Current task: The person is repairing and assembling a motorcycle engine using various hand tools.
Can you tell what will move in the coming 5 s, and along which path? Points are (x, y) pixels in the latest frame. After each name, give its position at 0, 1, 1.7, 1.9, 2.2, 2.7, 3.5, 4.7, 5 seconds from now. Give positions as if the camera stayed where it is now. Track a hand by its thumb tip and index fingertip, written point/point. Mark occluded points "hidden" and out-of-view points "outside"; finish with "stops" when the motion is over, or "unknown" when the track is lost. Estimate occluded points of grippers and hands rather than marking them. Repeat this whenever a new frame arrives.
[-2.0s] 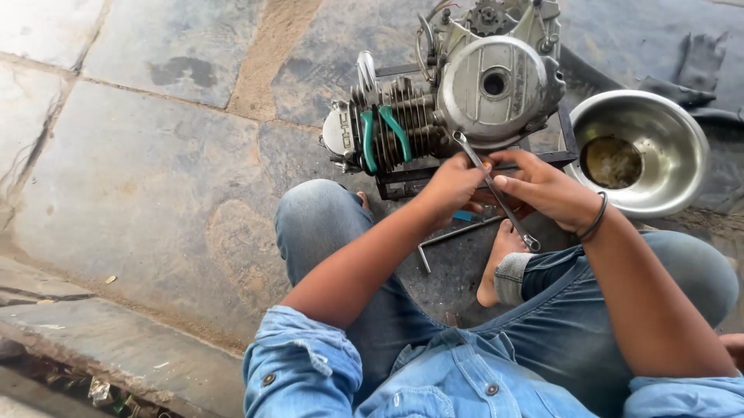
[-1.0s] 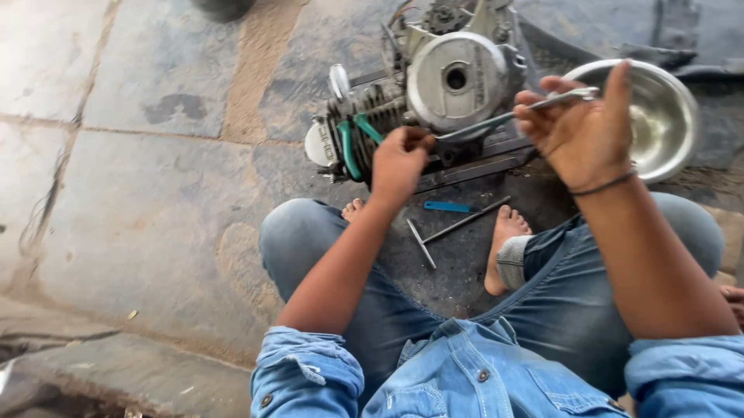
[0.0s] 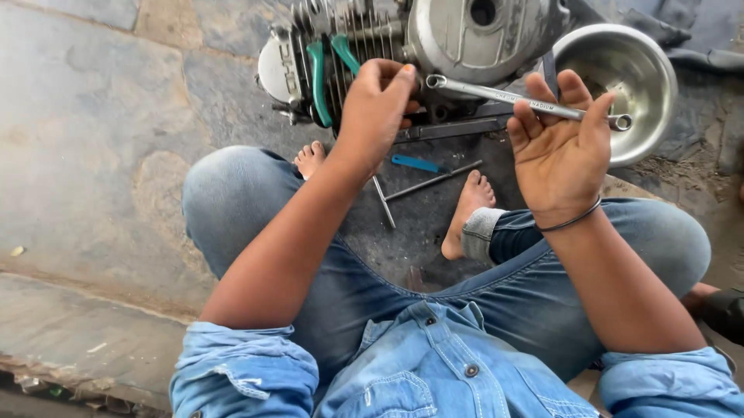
silver double-ended ring spanner: (528, 102) (440, 156) (530, 59) (531, 44) (537, 77) (626, 76) (648, 86) (613, 110) (605, 107)
left hand: (406, 68)/(406, 73) (426, 79)/(419, 85) (428, 86)/(422, 82) (428, 85)/(422, 81) (434, 87)/(428, 81) (457, 86)/(441, 70) (445, 82)/(429, 73) (440, 80)/(429, 64) (441, 78)/(426, 65)
right hand: (615, 96)/(568, 83) (427, 222)/(435, 182) (580, 25)/(547, 48) outside/(524, 35) (562, 39)/(524, 66) (702, 60)/(639, 85) (731, 69)/(656, 94) (654, 87)/(612, 116) (654, 86)/(611, 112)

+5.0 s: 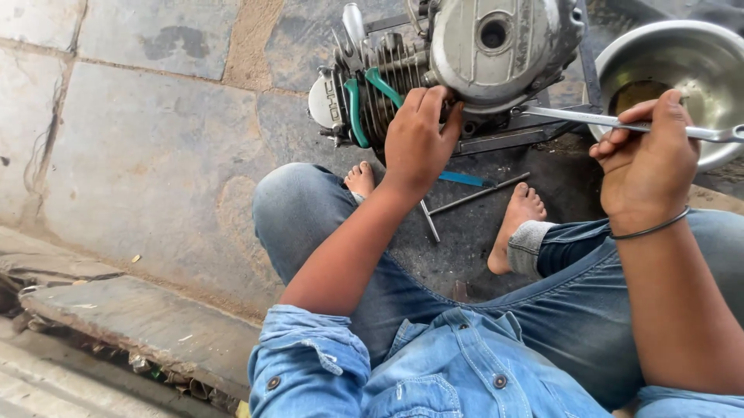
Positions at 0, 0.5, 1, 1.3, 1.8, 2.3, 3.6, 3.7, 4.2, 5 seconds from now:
silver double-ended ring spanner: (628, 123) (635, 123) (634, 121) (622, 124) (618, 127) (613, 128) (610, 141) (622, 146) (633, 144) (610, 139)
left hand: (460, 105)/(445, 95) (467, 105)/(451, 102) (462, 104)/(447, 99) (461, 107)/(445, 100) (460, 112)/(446, 102) (451, 112)/(443, 102) (466, 124)/(449, 115) (469, 123)/(452, 119) (465, 127)/(453, 123) (468, 117)/(451, 109)
right hand: (678, 101)/(634, 128) (691, 92)/(637, 116) (694, 93)/(635, 118) (681, 96)/(625, 126) (669, 101)/(617, 128) (676, 119)/(618, 142) (671, 115)/(612, 136) (667, 118)/(609, 138) (696, 120)/(629, 139) (646, 118)/(603, 138)

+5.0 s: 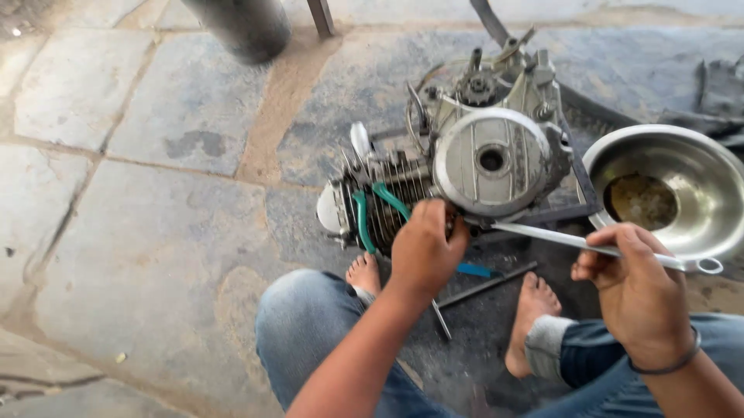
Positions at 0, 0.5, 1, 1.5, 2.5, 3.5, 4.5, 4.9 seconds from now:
silver double-ended ring spanner: (599, 246) (558, 252) (533, 263) (520, 247) (474, 294) (458, 299) (438, 254) (403, 270)
left hand: (460, 221)/(444, 212) (443, 217)/(443, 210) (444, 221)/(445, 212) (446, 220)/(445, 211) (452, 254)/(465, 258) (460, 252)/(475, 261) (443, 236)/(440, 235) (397, 232)/(406, 236)
right hand: (630, 229)/(592, 245) (587, 247)/(559, 250) (537, 266)/(526, 261) (499, 237)/(499, 235) (463, 347)/(465, 297) (467, 259)/(452, 256) (437, 221)/(408, 231) (422, 296)/(406, 299)

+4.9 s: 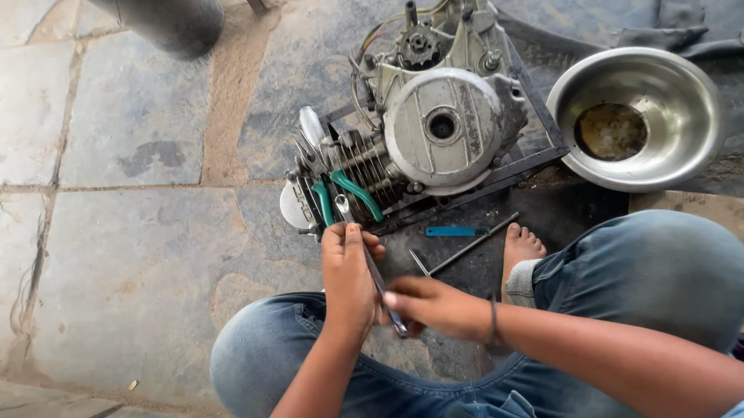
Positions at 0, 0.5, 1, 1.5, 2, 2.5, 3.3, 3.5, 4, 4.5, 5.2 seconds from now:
silver double-ended ring spanner: (371, 266) (438, 269) (437, 273) (452, 274) (450, 281) (450, 275) (455, 274) (456, 273) (509, 197) (515, 201) (524, 212)
left hand: (356, 228)/(366, 230) (437, 238)/(442, 236) (433, 231)/(441, 224) (449, 232)/(455, 233) (455, 231)/(453, 235) (469, 243)/(451, 238) (406, 201)/(406, 203) (411, 203)/(410, 206) (420, 205)/(424, 210) (433, 216)/(423, 215) (426, 218)/(414, 211)
right hand: (393, 288)/(380, 293) (432, 299)/(423, 310) (437, 275)/(427, 288) (445, 263)/(434, 267) (444, 264)/(435, 272) (444, 266)/(440, 274) (437, 253)/(443, 276) (442, 249)/(444, 274) (550, 170)/(488, 190) (516, 189)/(496, 202) (522, 200)/(500, 213)

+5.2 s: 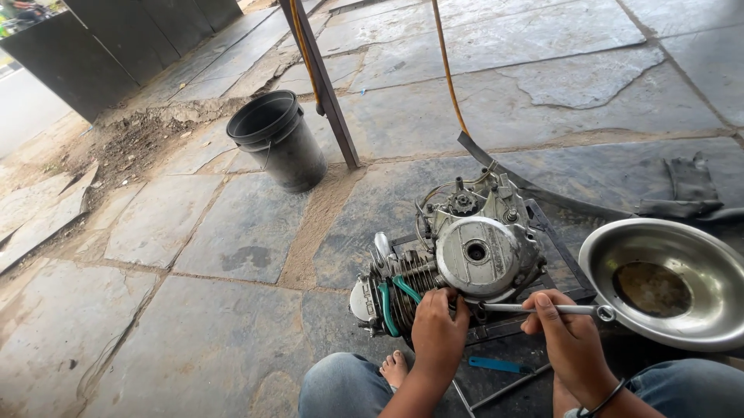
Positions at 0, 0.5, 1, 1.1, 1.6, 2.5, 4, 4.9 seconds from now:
silver double-ended ring spanner: (544, 309) (544, 311) (541, 311) (539, 312) (519, 311) (515, 305) (521, 307) (515, 306)
right hand: (541, 298)/(524, 308) (543, 301)/(524, 310) (541, 302)/(522, 310) (539, 303)/(520, 311) (519, 298)/(503, 316) (515, 291)/(497, 314) (522, 294)/(503, 310) (514, 294)/(496, 311)

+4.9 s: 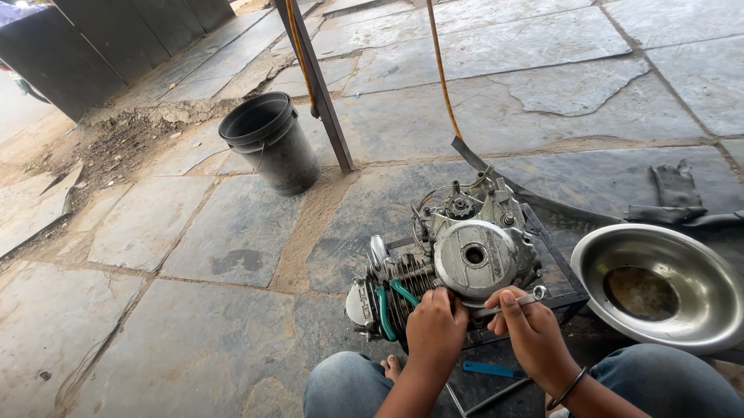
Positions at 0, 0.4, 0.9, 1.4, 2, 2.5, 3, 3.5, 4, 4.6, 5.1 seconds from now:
silver double-ended ring spanner: (508, 304) (503, 299) (500, 288) (498, 289) (514, 295) (524, 292) (530, 290) (520, 283) (513, 312) (536, 288) (542, 288)
right hand: (507, 293)/(489, 310) (499, 290)/(485, 304) (497, 276)/(489, 287) (495, 281)/(489, 286) (496, 293)/(492, 293) (509, 288)/(497, 293) (520, 285)/(505, 291) (520, 277)/(500, 278) (499, 308)/(486, 303) (527, 283)/(510, 285) (530, 281)/(513, 283)

